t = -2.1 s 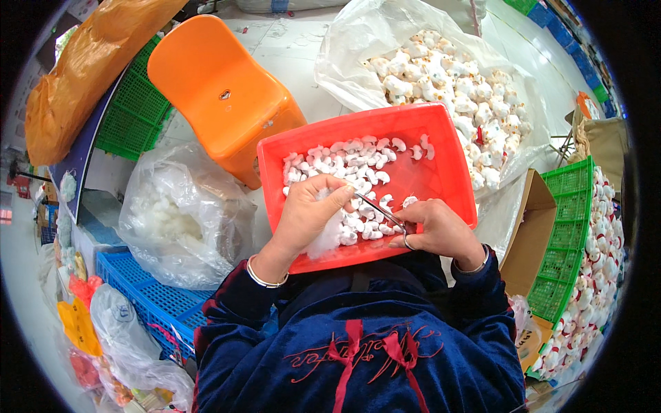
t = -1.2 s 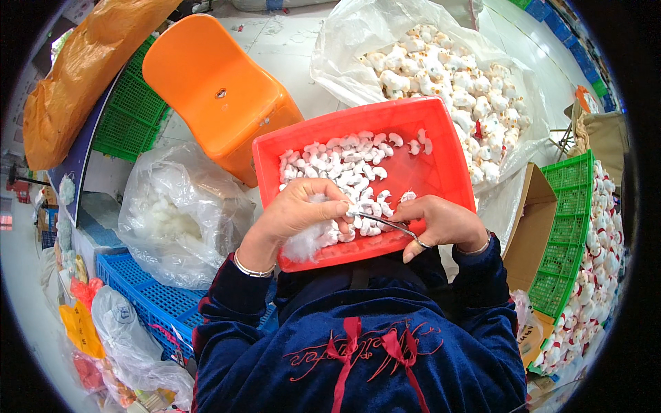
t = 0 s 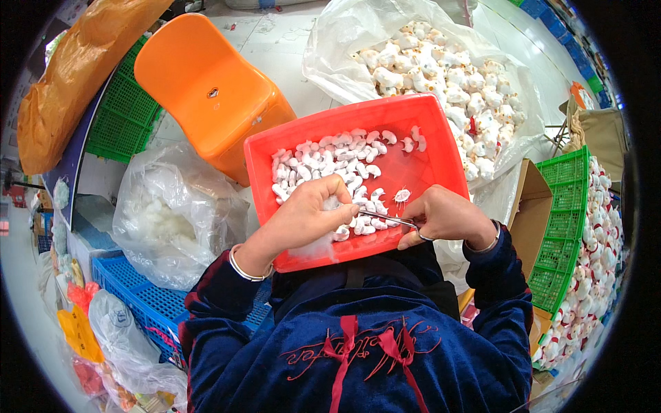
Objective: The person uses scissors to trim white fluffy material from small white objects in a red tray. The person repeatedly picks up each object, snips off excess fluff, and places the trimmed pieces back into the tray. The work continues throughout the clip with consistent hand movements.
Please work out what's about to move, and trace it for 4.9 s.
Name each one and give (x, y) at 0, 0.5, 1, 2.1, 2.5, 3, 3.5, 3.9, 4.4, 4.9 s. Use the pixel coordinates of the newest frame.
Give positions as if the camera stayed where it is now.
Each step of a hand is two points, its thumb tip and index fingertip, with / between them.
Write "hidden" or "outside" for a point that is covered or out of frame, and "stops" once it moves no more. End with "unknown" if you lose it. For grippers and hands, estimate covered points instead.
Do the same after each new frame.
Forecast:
metal scissor-style forceps: (395, 220) (417, 213) (412, 220) (401, 204) (394, 205) (391, 206) (395, 207) (373, 203) (369, 202) (359, 213)
wad of white fluffy stuffing: (313, 246) (280, 233) (314, 239) (333, 225) (326, 228) (325, 226) (318, 222) (323, 223) (319, 224) (306, 211)
small white fabric piece: (355, 210) (358, 207) (360, 204) (352, 175) (347, 170) (346, 171) (334, 168) (335, 168) (332, 167) (293, 147)
left hand: (355, 211)/(347, 211) (315, 201)/(307, 198) (348, 202)/(355, 199) (349, 177)/(345, 170) (341, 173)/(346, 173) (343, 177)/(350, 168) (335, 171)/(334, 165) (336, 173)/(337, 166) (333, 171)/(333, 166) (283, 149)/(292, 150)
right hand: (401, 249)/(414, 232) (419, 243)/(434, 228) (425, 251)/(438, 236) (401, 241)/(420, 228) (392, 243)/(409, 229) (394, 246)/(408, 231) (395, 251)/(398, 220) (380, 245)/(396, 229) (373, 243)/(388, 226) (381, 239)/(375, 191)

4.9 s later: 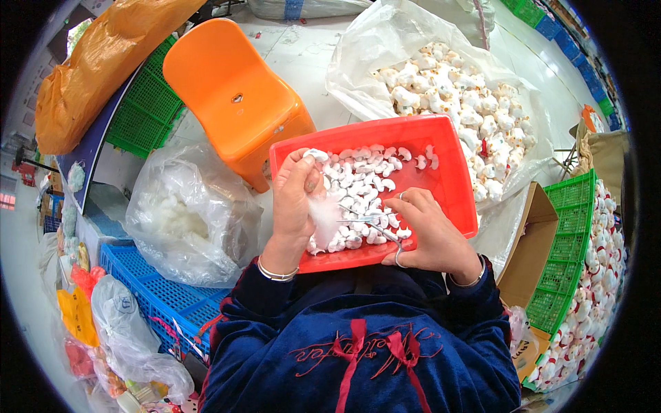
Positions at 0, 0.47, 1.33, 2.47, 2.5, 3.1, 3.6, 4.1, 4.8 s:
metal scissor-style forceps: (372, 222) (421, 207) (391, 204) (388, 200) (388, 197) (451, 148) (482, 163) (474, 164) (473, 169)
wad of white fluffy stuffing: (323, 217) (385, 182) (353, 208) (346, 203) (341, 198) (402, 131) (447, 137) (440, 141) (438, 147)
small white fabric piece: (316, 156) (323, 166) (350, 180) (348, 176) (343, 170) hidden hidden hidden hidden
left hand: (307, 157)/(314, 159) (321, 167)/(322, 168) (351, 186)/(351, 183) (350, 186)/(353, 181) (346, 182)/(349, 177) (317, 120)/(320, 108) (338, 163)/(335, 160) (323, 186)/(321, 177) (344, 179)/(341, 172)
right hand: (391, 248)/(388, 203) (413, 240)/(414, 214) (404, 233)/(406, 207) (410, 233)/(408, 197) (411, 232)/(410, 192) (452, 191)/(455, 164) (477, 200)/(482, 179) (471, 201)/(475, 180) (469, 204)/(473, 181)

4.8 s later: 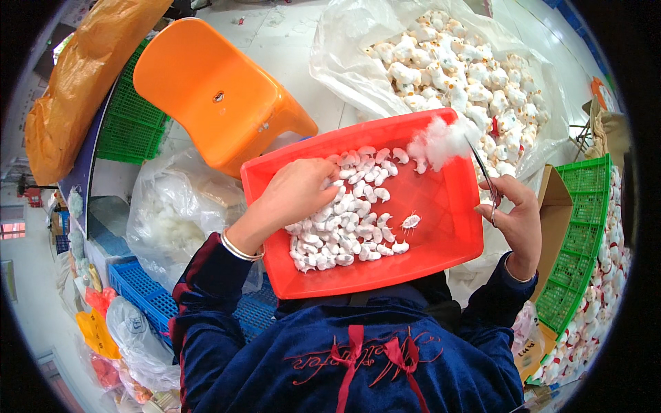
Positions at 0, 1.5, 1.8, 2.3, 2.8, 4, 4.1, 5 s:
left hand: (332, 187)/(330, 178) (353, 182)/(349, 174) (323, 176)/(317, 169) (328, 213)/(320, 203) (334, 213)/(326, 203) (327, 198)/(324, 189) (325, 203)/(321, 195) (284, 186)/(283, 180)

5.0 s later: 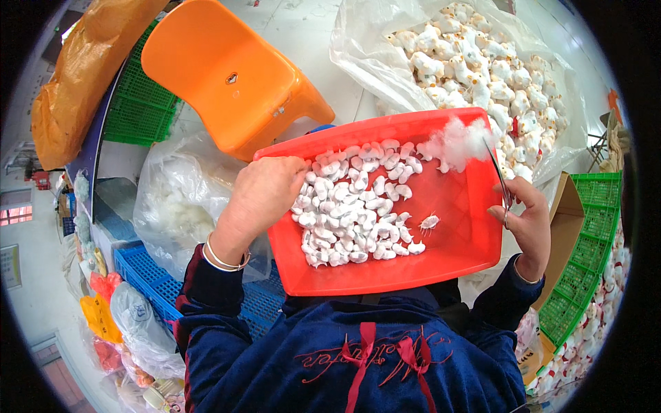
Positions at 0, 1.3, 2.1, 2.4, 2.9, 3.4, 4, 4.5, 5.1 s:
wad of white fluffy stuffing: (462, 142) (466, 126) (460, 127) (461, 127) (466, 127) stops
left hand: (300, 176)/(299, 170) (401, 184)/(395, 176) (365, 185)/(366, 178) (357, 175)/(362, 159) (369, 165)/(355, 163) (350, 175)/(338, 170) (352, 174)/(338, 174) (368, 188)/(358, 182) (356, 219)/(348, 211)
right hand: (491, 214)/(498, 189) (488, 201)/(497, 182) (486, 206)/(496, 183) (485, 202)/(494, 180) stops

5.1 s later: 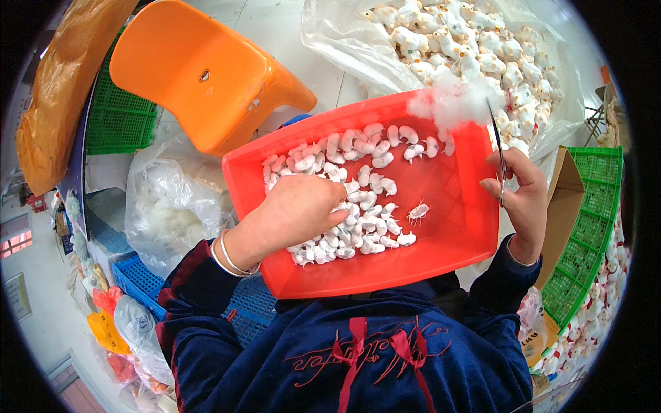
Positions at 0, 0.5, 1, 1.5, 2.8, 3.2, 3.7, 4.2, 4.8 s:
metal scissor-style forceps: (498, 140) (499, 138) (500, 135) (502, 135) (497, 216) (410, 246) (396, 255) (433, 237) (491, 205)
wad of white fluffy stuffing: (456, 103) (456, 101) (457, 99) (459, 103) (449, 199) (371, 243) (367, 258) (395, 225) (488, 154)
left hand: (339, 213)/(331, 205) (339, 202)/(329, 197) (328, 189)/(323, 180) (364, 238)/(343, 232) (382, 256)/(379, 195) (352, 262)/(376, 249) (348, 263)/(368, 251) (329, 274)/(351, 245) outside
right hand: (480, 185)/(490, 163) (483, 184)/(491, 164) (483, 183)/(491, 162) (482, 186)/(491, 165) (471, 233)/(474, 204) (429, 261)/(420, 241) (421, 286)/(406, 231) (436, 260)/(431, 232) (463, 238)/(473, 204)

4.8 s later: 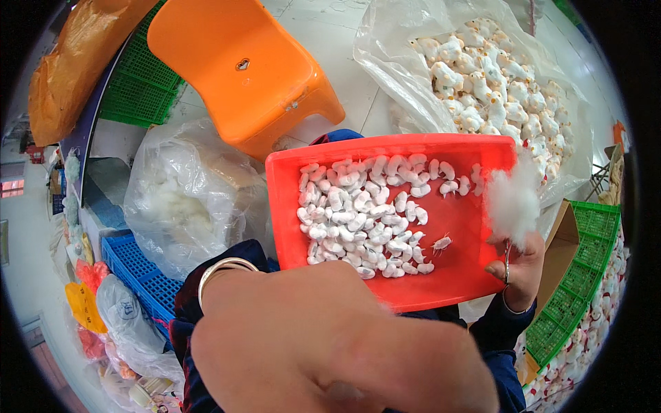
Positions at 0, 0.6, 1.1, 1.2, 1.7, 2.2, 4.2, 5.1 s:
metal scissor-style forceps: (508, 246) (512, 251) (512, 249) (512, 249) (511, 250) (509, 254) (450, 258) (454, 234)
wad of white fluffy stuffing: (513, 200) (523, 202) (522, 199) (522, 198) (520, 200) (517, 203) (420, 229) (461, 167)
small white fabric piece: hidden hidden hidden hidden hidden hidden (381, 221) (415, 252)
left hand: outside (378, 252)/(418, 224) (349, 190)/(342, 172) (348, 189)/(340, 176) (345, 190)/(328, 185) (360, 180)/(344, 179) (377, 237)/(381, 227) (411, 255)/(415, 245)
right hand: (481, 273)/(492, 243) (483, 272)/(494, 243) (484, 269)/(494, 240) (484, 269)/(494, 240) (484, 271)/(494, 241) (481, 272)/(494, 241) (454, 290)/(461, 264) (422, 258)/(425, 247)

